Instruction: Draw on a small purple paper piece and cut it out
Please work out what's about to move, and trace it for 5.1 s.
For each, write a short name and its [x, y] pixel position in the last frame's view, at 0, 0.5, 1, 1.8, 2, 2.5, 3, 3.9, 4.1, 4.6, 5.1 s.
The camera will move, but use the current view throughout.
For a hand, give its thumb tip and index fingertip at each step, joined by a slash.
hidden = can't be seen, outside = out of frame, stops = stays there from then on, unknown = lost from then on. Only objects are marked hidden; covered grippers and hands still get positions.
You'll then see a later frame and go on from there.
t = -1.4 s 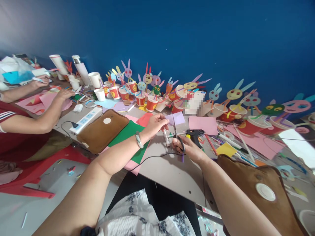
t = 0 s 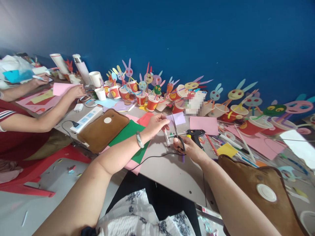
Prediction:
black-handled scissors: [176, 135] [176, 135] [175, 135] [173, 136] [173, 136] [174, 136] [182, 134] [168, 138] [169, 137] [168, 139] [175, 137]
small purple paper piece: [175, 119] [175, 119] [173, 120] [172, 121] [172, 120] [173, 118] [166, 118] [160, 139] [161, 139] [162, 135] [164, 132]
left hand: [170, 120]/[167, 121] [170, 120]/[167, 120] [170, 119]/[169, 121] [171, 119]/[164, 120] [171, 119]/[164, 119] [170, 119]/[168, 116] [165, 119]/[163, 117] [161, 141]/[160, 138] [163, 141]/[162, 138] [163, 137]/[164, 138] [167, 137]/[166, 135]
right hand: [173, 138]/[178, 147] [172, 137]/[180, 147] [171, 139]/[178, 149] [168, 139]/[175, 148] [167, 139]/[175, 148] [168, 137]/[175, 149] [173, 137]/[180, 143] [172, 145]/[176, 146] [172, 144]/[177, 145] [169, 145]/[176, 147] [171, 139]/[179, 144]

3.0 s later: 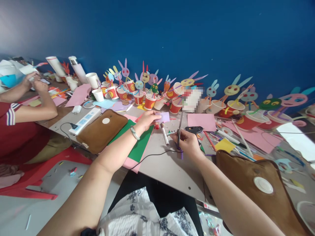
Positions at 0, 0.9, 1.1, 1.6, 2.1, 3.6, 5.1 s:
black-handled scissors: [179, 131] [166, 137] [168, 135] [166, 137] [173, 134] [189, 129] [172, 134]
small purple paper piece: [164, 117] [158, 137] [160, 137] [160, 133] [163, 130] [173, 125] [170, 117]
left hand: [162, 117]/[160, 115] [159, 139]/[159, 137] [162, 140]/[160, 137] [161, 135]/[162, 136] [166, 135]/[164, 133] [173, 125]/[169, 126] [167, 118]/[164, 121]
right hand: [171, 135]/[178, 140] [170, 142]/[174, 143] [171, 141]/[175, 142] [167, 143]/[174, 144] [169, 137]/[178, 141] [177, 129]/[178, 134] [165, 137]/[172, 146]

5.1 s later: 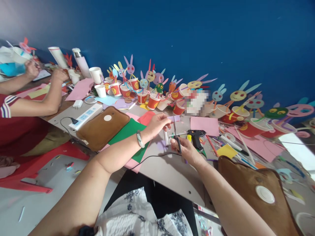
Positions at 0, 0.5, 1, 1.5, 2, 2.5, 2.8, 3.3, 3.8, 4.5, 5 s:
black-handled scissors: [176, 136] [176, 136] [176, 136] [175, 135] [175, 136] [173, 137] [172, 138] [176, 136] [176, 136] [188, 132] [189, 132]
small purple paper piece: [175, 119] [175, 119] [175, 118] [174, 118] [172, 119] [168, 122] [166, 122] [165, 129] [159, 144] [173, 136] [175, 134]
left hand: [171, 120]/[169, 122] [172, 120]/[169, 122] [171, 120]/[168, 121] [171, 113]/[170, 116] [169, 123]/[176, 111] [168, 125]/[172, 120] [167, 125]/[171, 120] [163, 132]/[167, 129] [151, 146]/[158, 148] [173, 139]/[174, 135] [178, 133]/[176, 130]
right hand: [169, 139]/[174, 149] [169, 140]/[174, 149] [169, 140]/[174, 149] [169, 140]/[175, 149] [168, 140]/[175, 149] [167, 142]/[175, 150] [166, 143]/[175, 151] [169, 140]/[178, 148] [169, 138]/[176, 147] [177, 133]/[177, 139] [177, 134]/[179, 138]

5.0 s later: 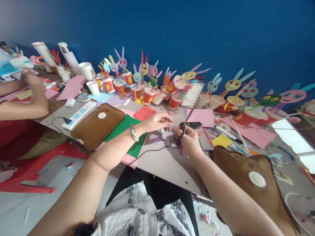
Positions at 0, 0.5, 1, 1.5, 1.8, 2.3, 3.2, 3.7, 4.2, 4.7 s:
black-handled scissors: [185, 125] [186, 123] [176, 128] [173, 129] stops
small purple paper piece: [171, 128] [172, 127] [170, 115] stops
left hand: [174, 126]/[171, 123] [173, 126]/[170, 127] [170, 114]/[167, 118] [171, 115]/[169, 118] [171, 115]/[169, 118] [171, 116]/[169, 118] [171, 116]/[168, 118] [171, 116]/[167, 118] [172, 116]/[167, 118] [174, 118]/[168, 120]
right hand: [172, 128]/[175, 131] [173, 127]/[176, 131] [166, 131]/[170, 136] [166, 132]/[168, 138] stops

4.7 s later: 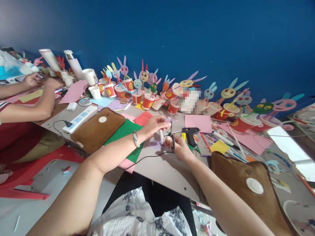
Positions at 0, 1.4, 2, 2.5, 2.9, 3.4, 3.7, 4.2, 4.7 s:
small purple paper piece: [168, 121] [163, 123] stops
left hand: [173, 124]/[167, 125] [165, 126]/[162, 128] [165, 126]/[162, 128] [165, 127]/[161, 129] [166, 128]/[160, 131] [166, 128]/[160, 130] [165, 127]/[160, 130] [164, 127]/[159, 129] [164, 126]/[159, 128]
right hand: [165, 136]/[167, 145] [161, 140]/[166, 147] [161, 140]/[166, 147] stops

